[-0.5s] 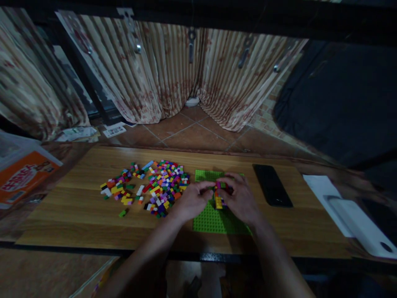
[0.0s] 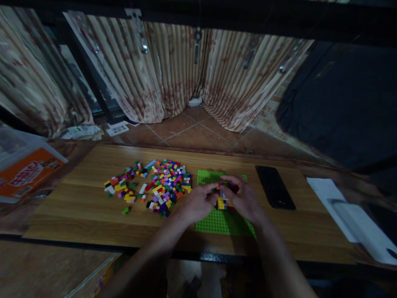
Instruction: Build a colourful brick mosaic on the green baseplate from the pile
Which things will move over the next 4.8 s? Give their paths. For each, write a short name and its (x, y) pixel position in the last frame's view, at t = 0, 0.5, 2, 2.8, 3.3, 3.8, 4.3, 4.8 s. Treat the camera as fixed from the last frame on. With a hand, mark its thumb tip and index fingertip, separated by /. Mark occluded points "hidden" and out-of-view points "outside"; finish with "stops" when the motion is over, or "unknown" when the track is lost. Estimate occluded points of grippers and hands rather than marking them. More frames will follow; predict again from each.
dark blue brick: hidden hidden hidden (182, 174) (207, 181) (209, 183) (185, 180) (194, 184)
lilac brick: hidden hidden hidden (185, 173) (211, 179) (212, 180) (187, 188) hidden
left hand: (218, 195)/(225, 187) (218, 197)/(225, 188) (161, 184)/(168, 179) (183, 177)/(185, 171) (210, 181)/(210, 178) (214, 184)/(213, 183) (185, 182)/(186, 179) (196, 182)/(195, 180)
right hand: (223, 186)/(221, 179) (222, 183)/(220, 182) (222, 184)/(220, 182) (236, 176)/(231, 175) (213, 187)/(214, 177) (211, 185)/(208, 186) (191, 190)/(184, 186) (197, 189)/(194, 181)

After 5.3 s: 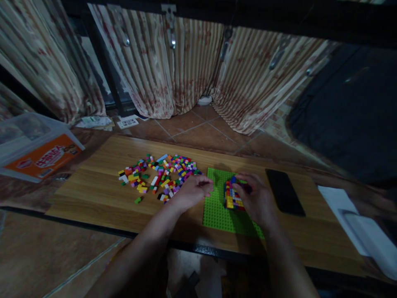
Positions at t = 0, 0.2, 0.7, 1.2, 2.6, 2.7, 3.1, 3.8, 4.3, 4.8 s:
left hand: (214, 187)/(215, 187) (213, 191)/(213, 196) (220, 192)/(224, 181) (228, 198)/(229, 187) (228, 198)/(228, 185) (228, 198)/(229, 186) (228, 199)/(229, 185) (228, 199)/(229, 187) (228, 198)/(229, 187) (228, 198)/(226, 183)
right hand: (235, 184)/(234, 178) (233, 186)/(231, 181) (232, 186)/(229, 182) (234, 184)/(229, 179) (231, 185)/(226, 180) (231, 185)/(226, 181) (231, 185)/(226, 181) (231, 185)/(227, 181) (231, 185)/(226, 181) (241, 181)/(236, 175)

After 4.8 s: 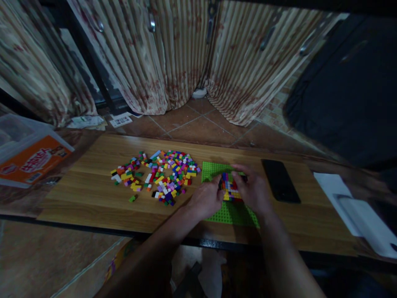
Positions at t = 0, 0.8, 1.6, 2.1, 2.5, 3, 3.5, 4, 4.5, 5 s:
dark blue brick: (224, 176) (224, 176) (224, 176) (224, 176) (224, 177) (225, 176) (225, 176) (230, 170) (243, 166) (231, 183)
right hand: (235, 173)/(231, 168) (246, 168)/(242, 169) (236, 172)/(233, 172) (230, 172)/(230, 173) (227, 172)/(230, 172) (228, 175)/(225, 169) (226, 179)/(221, 173) (231, 174)/(229, 167) (243, 170)/(242, 163) (233, 182)/(233, 182)

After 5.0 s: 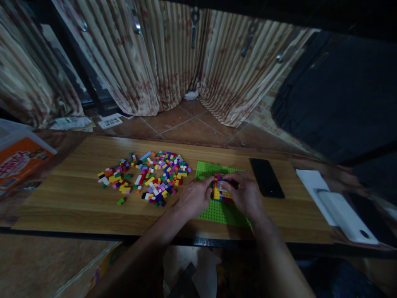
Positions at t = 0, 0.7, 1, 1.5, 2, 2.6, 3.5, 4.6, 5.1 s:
left hand: (211, 189)/(214, 177) (214, 192)/(219, 182) (214, 192)/(218, 180) (215, 191)/(220, 180) (213, 191)/(218, 178) (213, 191)/(220, 179) (196, 183)/(202, 182) (183, 180)/(185, 177) (183, 179)/(182, 175)
right hand: (222, 181)/(222, 181) (228, 178)/(226, 180) (232, 173)/(233, 170) (224, 175)/(226, 171) (228, 173)/(226, 171) (233, 168)/(227, 171) (226, 169)/(223, 171) stops

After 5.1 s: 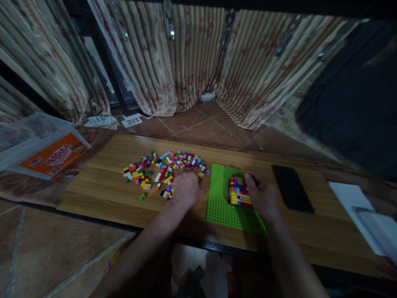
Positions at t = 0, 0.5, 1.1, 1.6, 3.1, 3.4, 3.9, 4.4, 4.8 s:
yellow brick: (201, 175) (201, 175) (204, 170) (209, 172) (205, 171) (205, 173) stops
left hand: (201, 180)/(199, 176) (204, 175)/(197, 170) (207, 175)/(204, 166) (212, 179)/(212, 164) (211, 176)/(212, 172) (210, 177)/(212, 173) (211, 177)/(213, 175) stops
right hand: (246, 174)/(242, 174) (245, 176)/(241, 174) (247, 173)/(243, 171) (218, 176)/(216, 170) (213, 175)/(211, 175) stops

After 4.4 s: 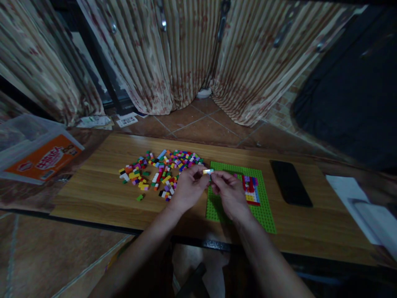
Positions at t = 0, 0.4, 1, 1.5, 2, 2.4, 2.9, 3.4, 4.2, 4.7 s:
yellow brick: (205, 172) (204, 173) (206, 173) (207, 173) (210, 174) (206, 173) (177, 160) (180, 163) (225, 176) (233, 178)
small white plate with blue and green bricks: (209, 171) (208, 172) (210, 173) (211, 176) (213, 175) (206, 170) (198, 165) hidden hidden hidden
left hand: (211, 176)/(211, 177) (210, 176)/(210, 176) (211, 178)/(213, 179) (212, 176)/(214, 177) (214, 178)/(213, 180) (212, 175)/(208, 176) (181, 162)/(177, 162) (183, 166)/(183, 161) (229, 179)/(225, 177) (228, 179)/(228, 176)
right hand: (211, 174)/(210, 176) (210, 175)/(208, 176) (212, 173)/(213, 176) (220, 173)/(220, 174) (212, 172)/(211, 176) (208, 171)/(208, 176) (197, 170)/(197, 170) (197, 167)/(194, 162) (242, 179)/(242, 167) (232, 183)/(230, 174)

